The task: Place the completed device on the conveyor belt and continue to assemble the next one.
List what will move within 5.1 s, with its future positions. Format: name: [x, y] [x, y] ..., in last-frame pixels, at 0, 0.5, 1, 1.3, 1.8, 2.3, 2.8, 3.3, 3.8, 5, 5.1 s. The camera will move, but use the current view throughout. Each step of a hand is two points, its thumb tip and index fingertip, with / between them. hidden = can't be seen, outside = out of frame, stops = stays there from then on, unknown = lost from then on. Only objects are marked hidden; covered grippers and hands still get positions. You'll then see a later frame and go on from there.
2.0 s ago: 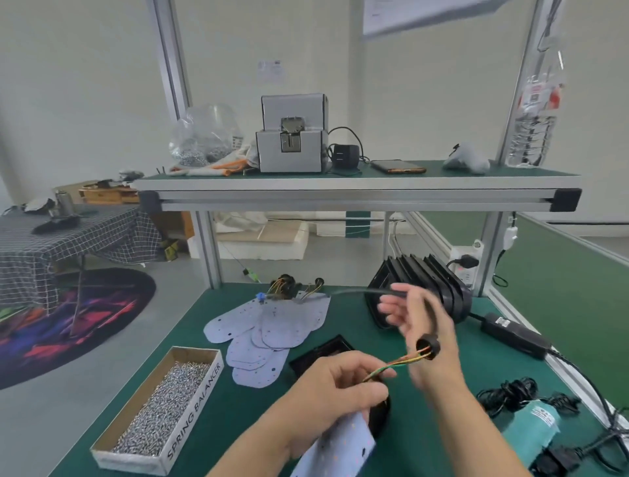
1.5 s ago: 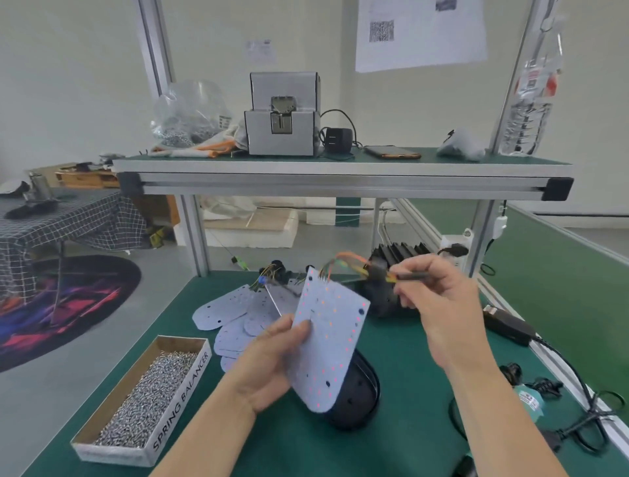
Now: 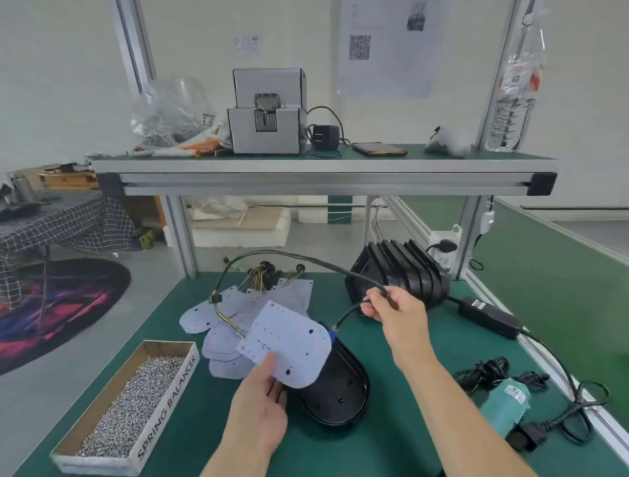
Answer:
white LED circuit board with cable: [287, 344] [294, 342] [279, 322] [291, 325] [287, 318] [292, 324] [295, 314] [306, 320] [307, 327] [307, 344] [308, 335]
black plastic housing: [334, 384] [342, 376] [332, 370] [344, 380] [349, 370] [355, 371] [353, 365] [334, 388] [341, 395] [389, 397] [389, 388]
left hand: [278, 357]/[280, 351] [285, 353]/[293, 352] [262, 334]/[270, 314] [267, 330]/[279, 309] [273, 334]/[289, 323] [279, 337]/[295, 328] [282, 324]/[299, 318] [296, 331]/[308, 323] [304, 319]/[317, 319] [298, 334]/[310, 319] [299, 327]/[309, 311]
right hand: [372, 293]/[368, 293] [353, 304]/[347, 305] [362, 275]/[340, 267] [363, 273]/[353, 273] [373, 271]/[354, 254] [366, 286]/[345, 275] [373, 305]/[354, 274] [366, 339]/[364, 340] [406, 365]/[384, 350] [354, 295]/[363, 292] [362, 281]/[351, 287]

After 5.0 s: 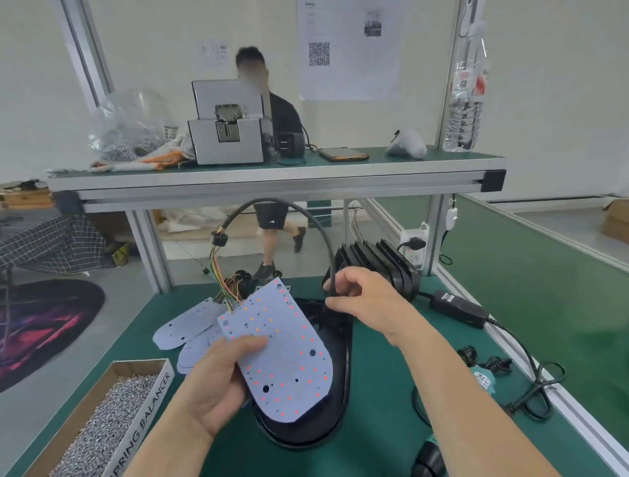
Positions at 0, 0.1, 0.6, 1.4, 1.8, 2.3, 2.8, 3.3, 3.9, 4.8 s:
white LED circuit board with cable: [278, 350] [278, 342] [261, 342] [276, 405] [263, 408] [265, 410] [274, 413] [265, 415] [276, 419] [266, 410]
black plastic housing: [329, 393] [327, 385] [311, 346] [349, 399] [330, 404] [336, 401] [335, 398] [330, 400] [342, 398] [331, 386]
left hand: [267, 341]/[280, 325] [268, 334]/[278, 317] [250, 329]/[262, 309] [279, 388]/[291, 375] [258, 349]/[286, 359] [276, 377]/[283, 374] [282, 364]/[287, 377] [278, 362]/[278, 374] [285, 363]/[295, 374] [277, 359]/[279, 368]
right hand: [323, 298]/[332, 295] [330, 283]/[321, 290] [351, 313]/[350, 346] [321, 308]/[309, 303] [319, 345]/[322, 340] [320, 336]/[328, 317] [323, 332]/[336, 328] [316, 347]/[332, 343] [335, 349]/[331, 347] [337, 314]/[316, 340]

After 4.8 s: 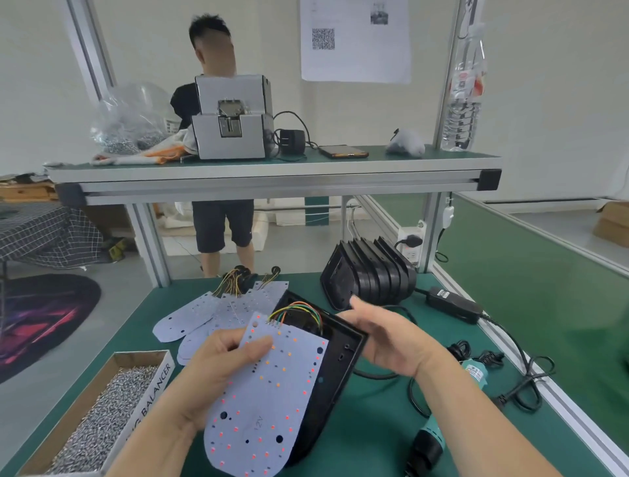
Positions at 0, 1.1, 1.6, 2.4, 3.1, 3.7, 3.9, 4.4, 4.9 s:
white LED circuit board with cable: [266, 395] [288, 391] [297, 383] [287, 372] [284, 379] [285, 362] [293, 375] hidden hidden
black plastic housing: [329, 374] [333, 377] [337, 386] [288, 374] [286, 379] [286, 365] [293, 377] [258, 387] [268, 412]
left hand: [278, 347]/[279, 357] [293, 334]/[293, 345] [292, 315]/[297, 339] [267, 309]/[273, 315] [276, 317]/[269, 320] [280, 325]/[272, 307] [278, 347]/[274, 327] [216, 322]/[242, 293] [301, 354]/[290, 357]
right hand: [336, 305]/[315, 331] [339, 286]/[343, 310] [309, 320]/[314, 328] [336, 317]/[315, 298] [313, 316]/[315, 318] [334, 317]/[315, 302] [309, 364]/[295, 355] [303, 342]/[320, 371] [295, 326]/[318, 345]

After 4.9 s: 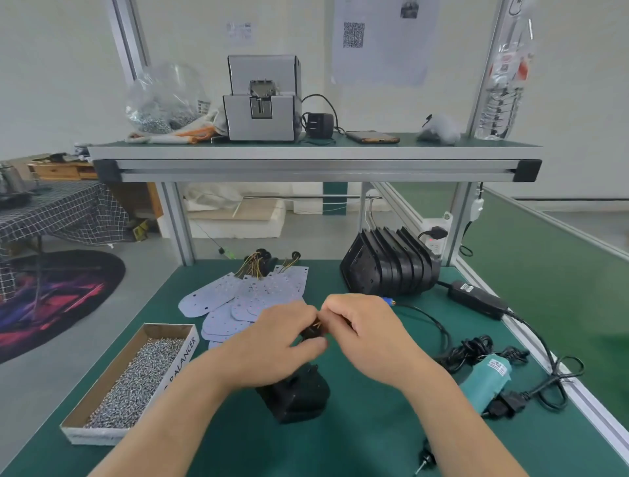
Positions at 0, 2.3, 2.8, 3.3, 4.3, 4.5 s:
black plastic housing: [293, 388] hidden hidden [298, 344] [319, 358] [320, 358]
right hand: [321, 309]/[343, 329] [327, 296]/[326, 287] [322, 304]/[319, 292] [330, 305]/[327, 300] [329, 309]/[325, 298] [332, 310]/[330, 299]

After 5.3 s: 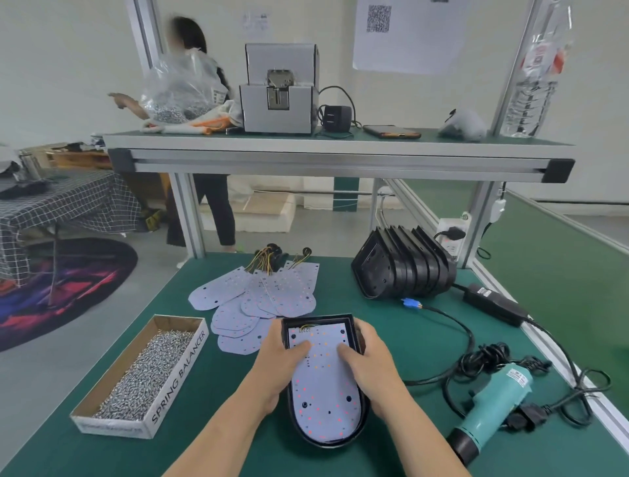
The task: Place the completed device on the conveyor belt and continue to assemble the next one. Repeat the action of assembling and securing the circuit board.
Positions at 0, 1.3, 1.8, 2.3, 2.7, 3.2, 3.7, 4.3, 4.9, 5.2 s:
teal electric screwdriver: [490, 411] [490, 411] [490, 411] [490, 411] [486, 414] [508, 411] [485, 335] [473, 313] [469, 304] [464, 292]
left hand: [308, 342]/[305, 322] [162, 340]/[177, 339] [201, 316]/[202, 316] [338, 353]/[342, 351] [339, 353]/[338, 350] [333, 350]/[335, 346] [344, 364]/[348, 357] [353, 366]/[356, 356] [354, 367]/[356, 359] [283, 338]/[268, 357]
right hand: [342, 347]/[343, 321] [341, 356]/[345, 339] [341, 356]/[344, 339] [338, 348]/[338, 346] [449, 379]/[492, 381] [479, 385]/[481, 375] [479, 291]/[474, 297] [454, 279]/[463, 288] [443, 272]/[455, 288] [439, 263]/[449, 277]

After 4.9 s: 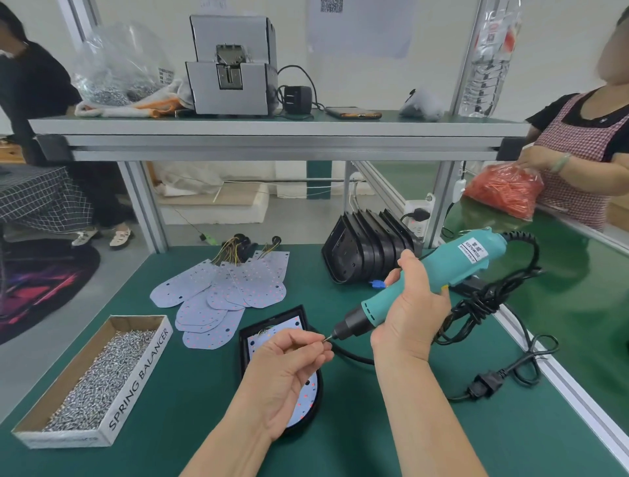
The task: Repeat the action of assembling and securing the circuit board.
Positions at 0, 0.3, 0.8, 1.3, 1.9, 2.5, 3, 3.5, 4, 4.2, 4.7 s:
teal electric screwdriver: [425, 281] [421, 269] [377, 257] [366, 265] [360, 265] [370, 267] [404, 287] [409, 293] [399, 299] [397, 298] [402, 301]
small silver screws: [325, 340] hidden hidden hidden hidden hidden hidden [296, 354] [299, 356] [286, 360] [296, 360]
left hand: [321, 352]/[322, 343] [249, 329]/[235, 349] [295, 335]/[280, 340] [295, 336]/[280, 341] [295, 337]/[283, 342] [295, 335]/[280, 340] [245, 333]/[245, 341] [280, 346]/[287, 351] [289, 361]/[301, 355] [287, 354]/[288, 361] [292, 376]/[300, 365]
right hand: [404, 252]/[414, 267] [399, 242]/[409, 256] [355, 240]/[360, 256] [344, 254]/[349, 268] [338, 257]/[344, 272] [347, 252]/[351, 267] [383, 266]/[387, 284] [386, 260]/[387, 278] [378, 265]/[379, 279] stops

